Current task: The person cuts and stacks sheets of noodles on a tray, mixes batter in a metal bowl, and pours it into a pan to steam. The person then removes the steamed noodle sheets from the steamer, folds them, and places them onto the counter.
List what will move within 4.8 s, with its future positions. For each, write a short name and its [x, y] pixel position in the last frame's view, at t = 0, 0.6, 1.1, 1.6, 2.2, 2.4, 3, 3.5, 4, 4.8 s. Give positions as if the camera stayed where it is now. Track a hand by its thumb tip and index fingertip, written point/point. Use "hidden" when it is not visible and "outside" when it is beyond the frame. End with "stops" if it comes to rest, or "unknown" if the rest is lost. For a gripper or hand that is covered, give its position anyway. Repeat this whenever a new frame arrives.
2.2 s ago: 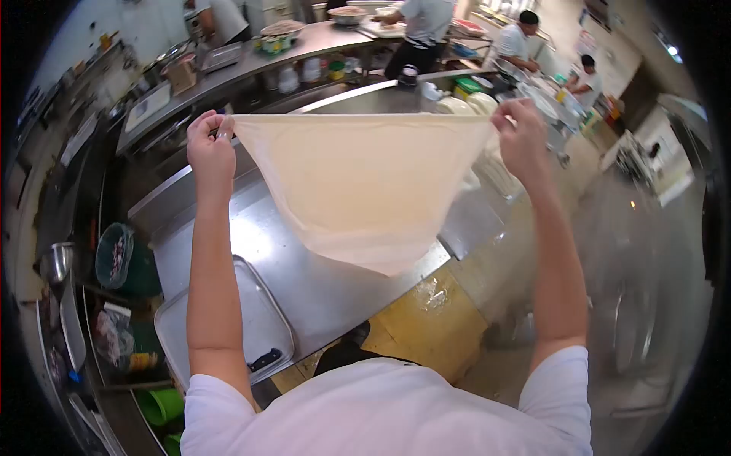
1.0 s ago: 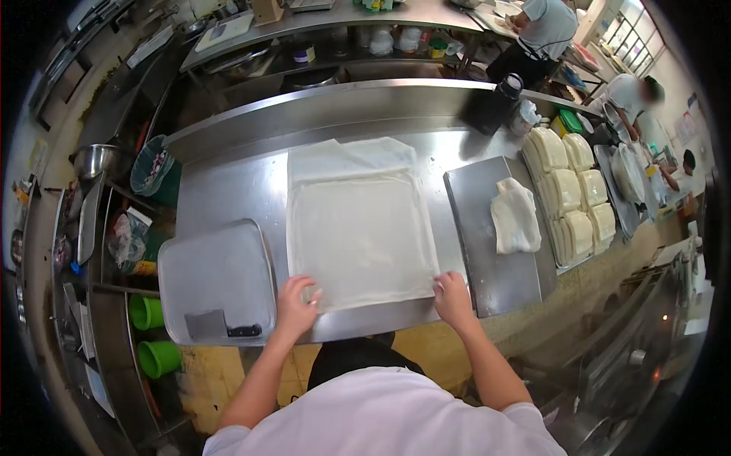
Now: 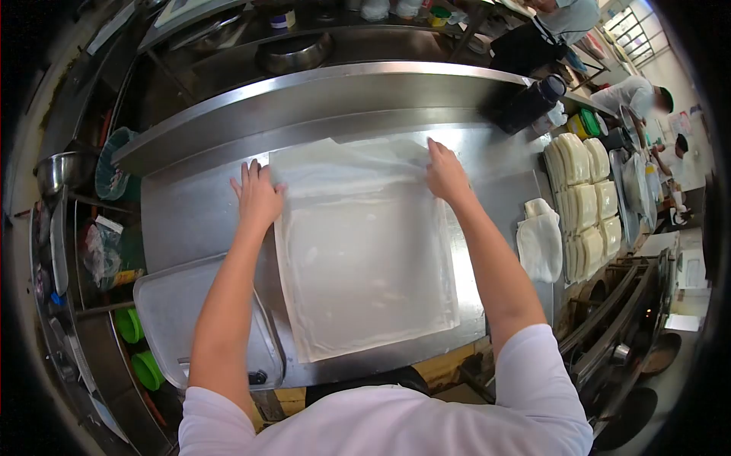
white steaming cloth: [363, 251] [369, 282] [368, 286] [361, 286] [350, 285] [350, 285] [372, 281] [365, 285] [363, 289] [374, 308]
left hand: [278, 184]/[267, 168] [276, 287]/[283, 277] [283, 286]/[287, 275] [278, 282]/[278, 271] [287, 247]/[271, 225] [267, 200]/[239, 184] [318, 282]/[311, 255] [309, 300]/[311, 285] [308, 290]/[304, 284] [314, 370]/[311, 363]
right hand: [430, 166]/[432, 145] [457, 255]/[450, 245] [416, 177]/[446, 140] [355, 227]/[359, 166] [318, 167]/[343, 138] [376, 196]/[396, 171] [438, 197]/[454, 176] [376, 194]/[387, 166] [355, 191]/[369, 158] [448, 339]/[440, 328]

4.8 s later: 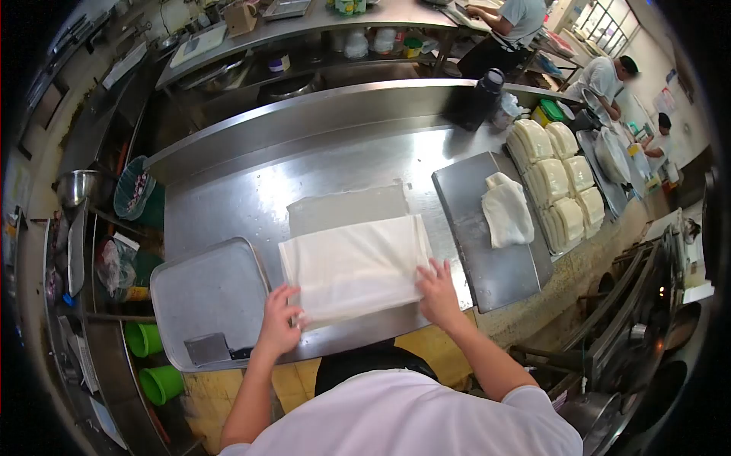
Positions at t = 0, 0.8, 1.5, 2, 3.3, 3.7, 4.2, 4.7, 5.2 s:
white steaming cloth: [356, 269] [364, 293] [364, 293] [364, 293] hidden hidden hidden hidden hidden
left hand: [304, 323]/[301, 314] [430, 399]/[441, 390] outside outside outside unknown
right hand: [427, 297]/[418, 286] [452, 397]/[466, 384] outside outside outside unknown

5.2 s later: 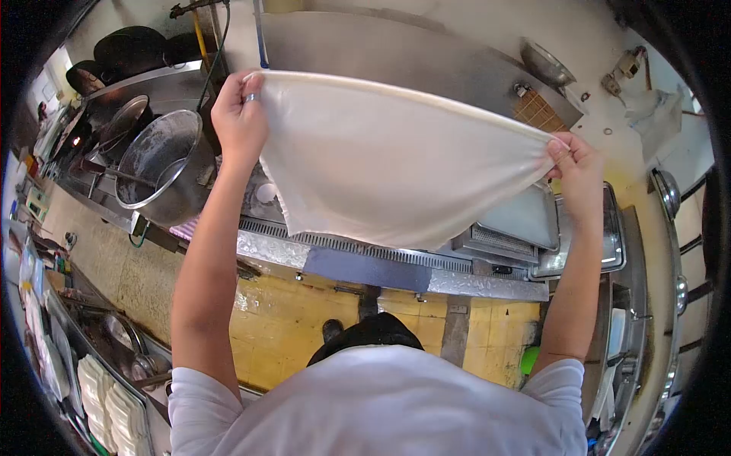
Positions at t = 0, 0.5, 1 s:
white steaming cloth: [394, 160] [373, 207] [382, 176]
left hand: [255, 77]/[260, 76] [300, 193]/[299, 192] [315, 163]/[309, 163]
right hand: [551, 142]/[544, 141] [434, 221]/[435, 223] [435, 189]/[441, 192]

